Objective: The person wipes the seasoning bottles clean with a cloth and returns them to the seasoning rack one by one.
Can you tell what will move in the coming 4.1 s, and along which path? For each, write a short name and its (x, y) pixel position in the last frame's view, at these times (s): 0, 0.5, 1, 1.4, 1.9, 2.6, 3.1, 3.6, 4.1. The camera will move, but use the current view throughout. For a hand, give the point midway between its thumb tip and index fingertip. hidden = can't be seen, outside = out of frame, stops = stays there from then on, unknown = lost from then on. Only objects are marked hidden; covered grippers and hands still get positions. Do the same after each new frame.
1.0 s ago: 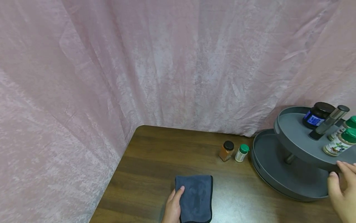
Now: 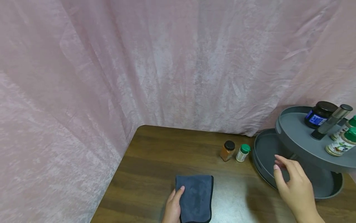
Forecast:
dark gray cloth: (196, 198) (195, 198) (196, 198) (197, 199) (198, 196) (196, 195) (195, 192) (197, 184) (199, 179)
green-capped spice bottle with white and blue label: (243, 153) (243, 153) (243, 153) (243, 152) (243, 152) (247, 156) (237, 167) (224, 176) (214, 180)
left hand: (183, 184) (183, 185) (186, 186) (185, 185) (190, 190) (188, 185) (187, 181) (189, 173) (195, 171)
right hand: (273, 161) (252, 153) (246, 150) (244, 149) (241, 151) (244, 154) (233, 164) (218, 173) (208, 177)

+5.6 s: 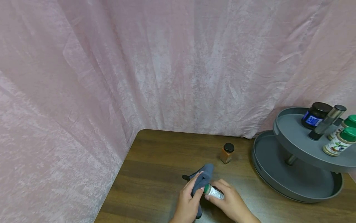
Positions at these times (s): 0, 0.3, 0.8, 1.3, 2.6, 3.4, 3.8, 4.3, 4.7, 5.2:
dark gray cloth: (201, 181) (199, 183) (200, 185) (204, 182) (203, 183) (201, 188) (203, 186) (202, 187) (202, 191) (200, 186)
right hand: (204, 190) (204, 189) (207, 183) (205, 189) (204, 190) (205, 185) (205, 190) (204, 193) (205, 189) (204, 190)

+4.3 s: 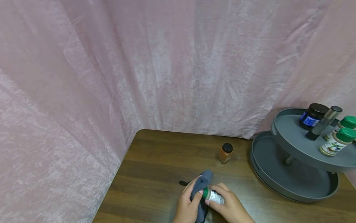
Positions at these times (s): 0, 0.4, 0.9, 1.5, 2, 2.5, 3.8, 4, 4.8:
green-capped spice bottle with white and blue label: (213, 196) (210, 192) (207, 193) (213, 188) (217, 186) (211, 190) (209, 191) (212, 187) (209, 191)
right hand: (203, 193) (204, 189) (203, 190) (210, 183) (213, 181) (208, 186) (205, 187) (208, 184) (205, 188)

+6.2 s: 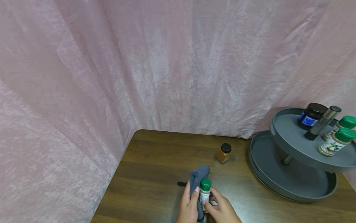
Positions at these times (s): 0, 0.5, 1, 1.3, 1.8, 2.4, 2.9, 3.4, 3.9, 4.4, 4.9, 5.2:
dark gray cloth: (197, 186) (203, 189) (198, 186) (200, 187) (201, 187) (198, 185) (202, 188) (199, 187) (204, 194) (198, 189) (201, 190) (203, 195)
green-capped spice bottle with white and blue label: (205, 193) (215, 183) (206, 193) (210, 189) (210, 188) (206, 192) (213, 184) (208, 192) (216, 184) (207, 192) (210, 189) (212, 187)
left hand: (194, 180) (200, 184) (194, 181) (198, 181) (198, 181) (197, 179) (200, 184) (198, 180) (201, 186) (195, 183) (200, 184) (200, 186)
right hand: (201, 193) (209, 183) (202, 192) (205, 188) (205, 186) (204, 189) (208, 183) (204, 191) (209, 183) (202, 194) (206, 191) (207, 188)

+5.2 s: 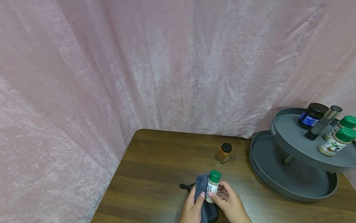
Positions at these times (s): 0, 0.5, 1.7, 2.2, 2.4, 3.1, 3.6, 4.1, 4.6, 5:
dark gray cloth: (203, 194) (200, 193) (204, 198) (206, 201) (205, 199) (206, 199) (201, 198) (205, 201) (200, 200) (205, 201)
left hand: (200, 185) (197, 183) (194, 185) (198, 187) (195, 184) (196, 186) (192, 183) (196, 187) (191, 184) (195, 186)

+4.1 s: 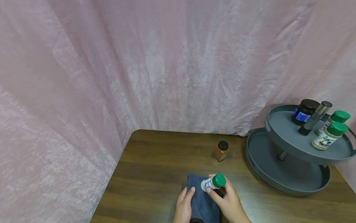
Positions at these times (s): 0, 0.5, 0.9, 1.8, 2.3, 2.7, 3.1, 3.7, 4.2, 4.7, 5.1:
green-capped spice bottle with white and blue label: (213, 183) (211, 188) (215, 182) (215, 183) (212, 188) (216, 184) (226, 176) (248, 162) (270, 148) (298, 132) (309, 125)
right hand: (205, 182) (203, 187) (208, 181) (207, 182) (205, 185) (209, 182) (219, 173) (243, 163) (266, 149) (291, 134) (303, 127)

